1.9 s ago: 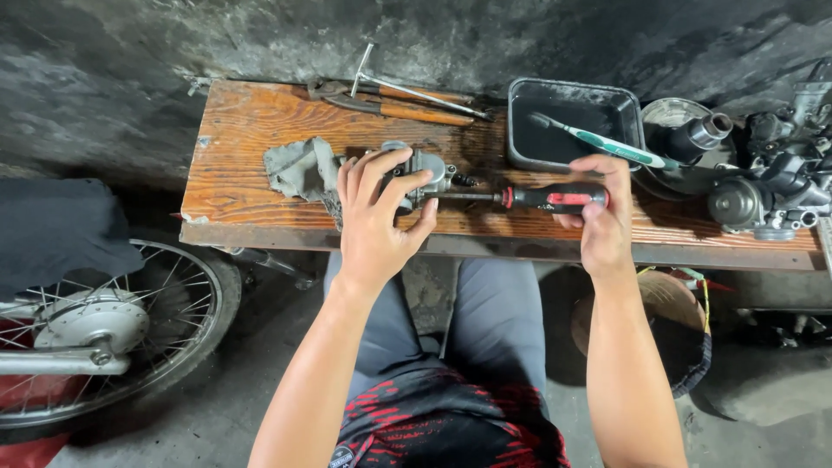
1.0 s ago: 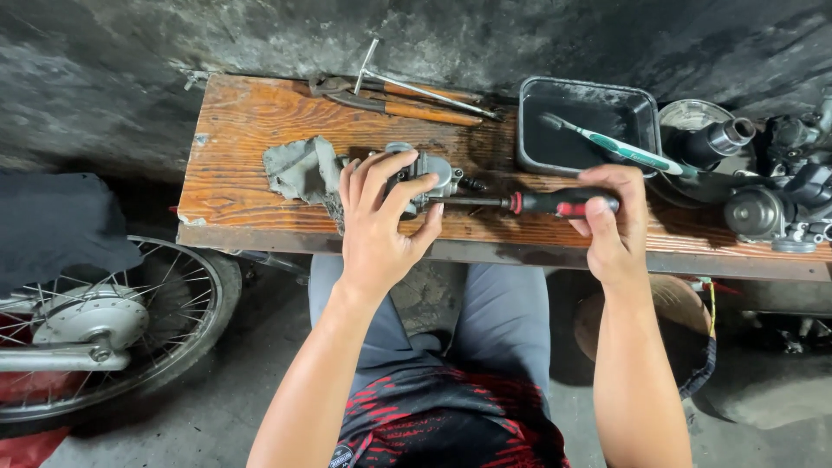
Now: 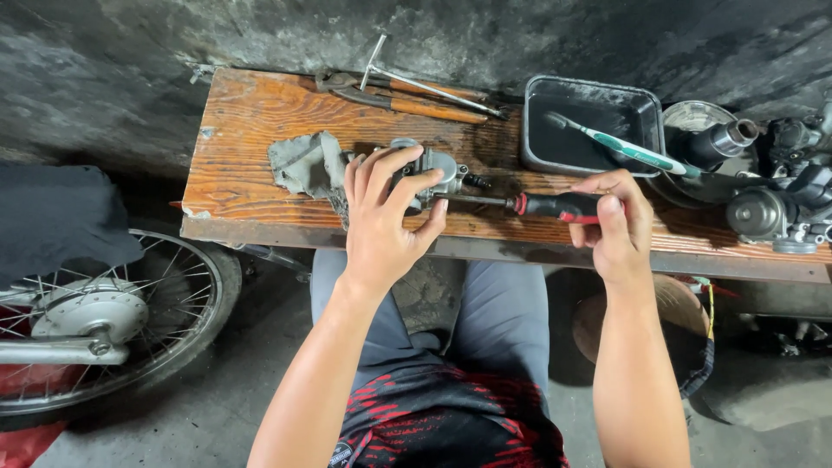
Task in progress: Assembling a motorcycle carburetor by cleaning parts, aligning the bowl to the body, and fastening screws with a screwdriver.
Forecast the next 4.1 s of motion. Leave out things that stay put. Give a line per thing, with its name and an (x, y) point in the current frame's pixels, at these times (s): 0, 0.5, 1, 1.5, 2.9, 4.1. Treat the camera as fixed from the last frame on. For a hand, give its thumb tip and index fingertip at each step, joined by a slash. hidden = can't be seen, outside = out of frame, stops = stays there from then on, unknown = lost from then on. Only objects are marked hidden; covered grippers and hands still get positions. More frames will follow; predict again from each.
black and red screwdriver: (537, 204) (533, 199) (533, 207) (533, 207) (567, 184) (548, 189)
left hand: (440, 197)/(441, 176) (439, 197)/(442, 177) (438, 198)/(440, 177) (438, 200)/(439, 179) (456, 203)/(435, 158) (468, 204)/(437, 150)
right hand: (613, 196)/(580, 188) (561, 217)/(574, 184) (566, 205)/(560, 196) (559, 213)/(559, 191) (601, 190)/(596, 179) (580, 201)/(571, 184)

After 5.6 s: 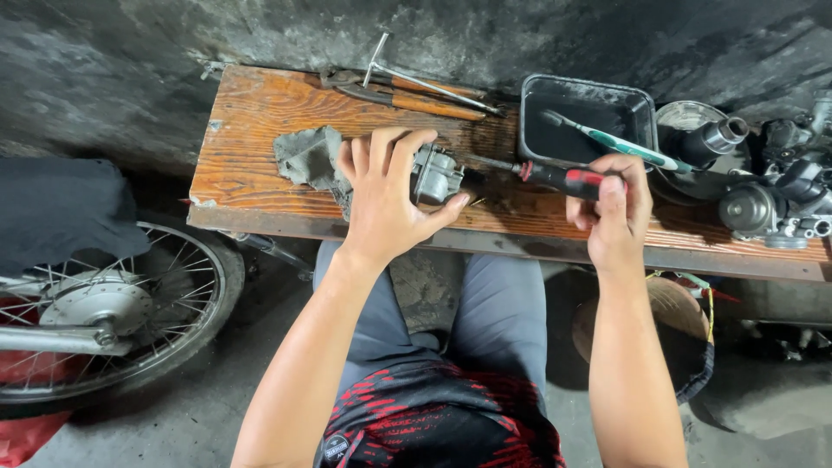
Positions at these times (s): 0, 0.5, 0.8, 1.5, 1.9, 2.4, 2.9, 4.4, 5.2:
right hand: (613, 177)/(593, 166) (607, 186)/(605, 165) (617, 177)/(579, 187) (595, 195)/(593, 160) (604, 183)/(582, 186) (595, 201)/(604, 166) (595, 190)/(600, 172) (598, 196)/(596, 170) (618, 185)/(590, 172)

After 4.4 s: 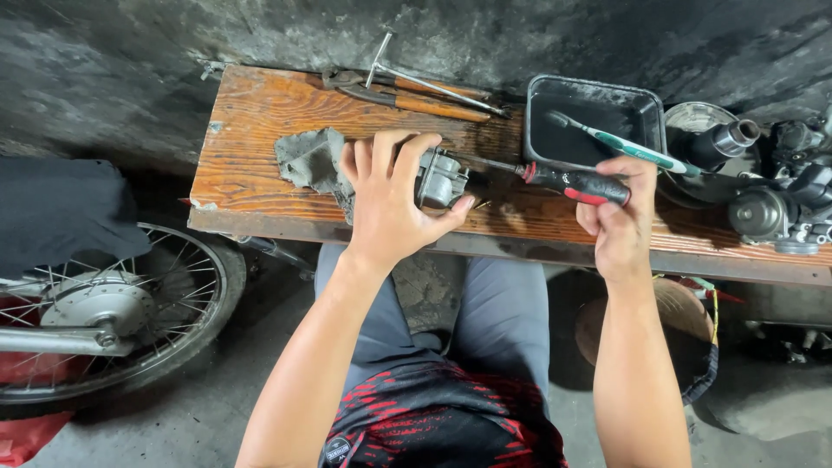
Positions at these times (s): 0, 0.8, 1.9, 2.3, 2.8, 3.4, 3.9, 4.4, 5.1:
black and red screwdriver: (543, 175) (544, 177) (543, 174) (542, 177) (540, 180) (534, 193) stops
right hand: (606, 200)/(604, 173) (627, 189)/(598, 175) (603, 190)/(620, 139) (588, 203)/(621, 143) (597, 190)/(579, 187) (533, 226)/(563, 178) (536, 204)/(547, 182) (528, 205)/(536, 177) (521, 212)/(536, 169)

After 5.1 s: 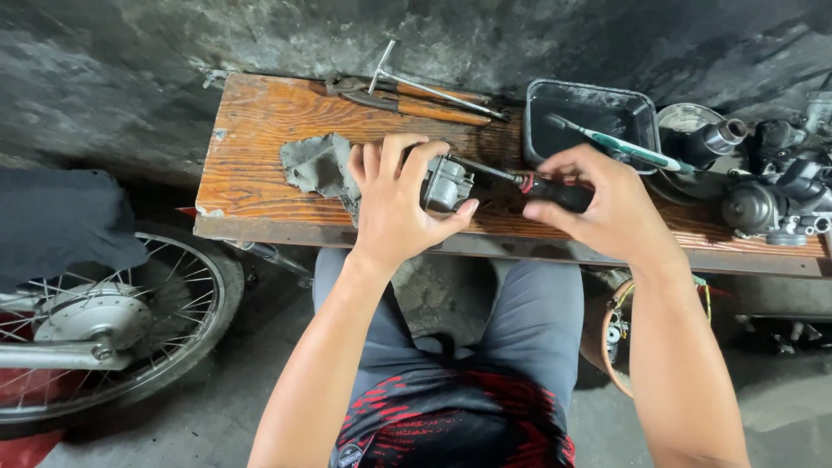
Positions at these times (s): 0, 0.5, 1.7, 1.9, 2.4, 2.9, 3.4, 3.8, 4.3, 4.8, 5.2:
left hand: (471, 202)/(443, 154) (472, 203)/(433, 136) (472, 204)/(434, 137) (473, 202)/(434, 138) (474, 202)/(435, 137) (473, 203)/(436, 137) (472, 201)/(437, 139) (473, 203)/(438, 147) stops
right hand: (528, 210)/(541, 169) (539, 199)/(551, 174) (521, 210)/(530, 171) (539, 181)/(539, 186) (525, 209)/(542, 173) (532, 199)/(536, 199) (545, 197)/(538, 199) (541, 183)/(543, 171) (543, 191)/(539, 168) (540, 193)/(530, 197) (537, 202)/(539, 176)

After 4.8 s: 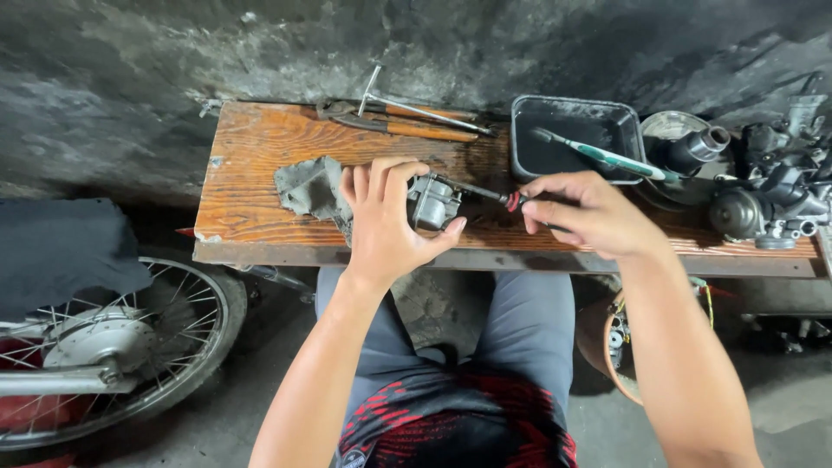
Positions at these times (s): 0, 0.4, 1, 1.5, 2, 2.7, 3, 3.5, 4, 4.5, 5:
gray metal carburetor: (424, 202) (423, 198) (423, 198) (422, 200) (423, 199) (425, 200) (424, 201) (419, 198) (419, 192) (413, 151) (414, 148)
black and red screwdriver: (525, 205) (527, 200) (524, 199) (525, 200) (524, 199) (525, 203) (533, 204) (542, 195) (544, 194) (551, 193) (551, 190)
left hand: (458, 220)/(423, 176) (460, 216)/(423, 173) (460, 218)/(422, 175) (461, 220)/(422, 177) (461, 219)/(423, 176) (462, 222)/(423, 175) (464, 224)/(419, 165) (427, 227)/(410, 167) (422, 224)/(404, 157) (426, 165)/(394, 123) (420, 153)/(388, 110)
right hand: (525, 207)/(517, 212) (524, 216)/(525, 190) (523, 208)/(519, 217) (532, 213)/(527, 221) (521, 207)/(522, 187) (518, 208)/(524, 189) (530, 212)/(540, 192) (542, 202)/(552, 187) (540, 200)/(550, 186) (551, 200)/(559, 188) (553, 199)/(561, 186)

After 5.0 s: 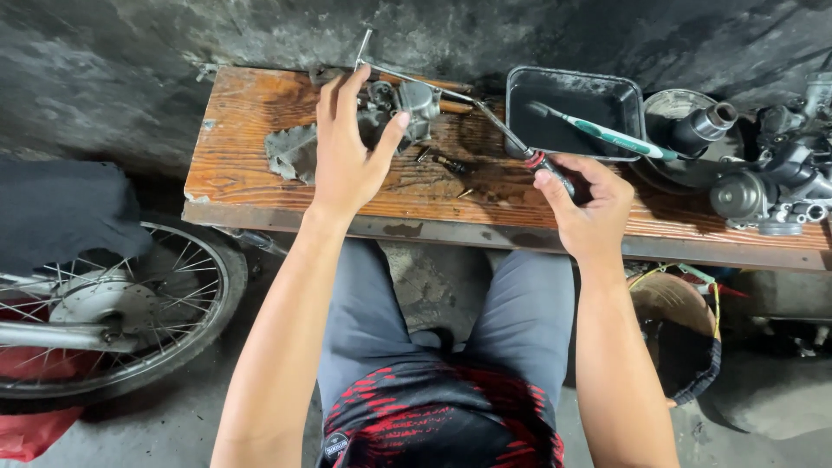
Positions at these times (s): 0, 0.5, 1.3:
left hand: (401, 117)/(370, 71) (383, 113)/(377, 94) (431, 160)/(405, 142)

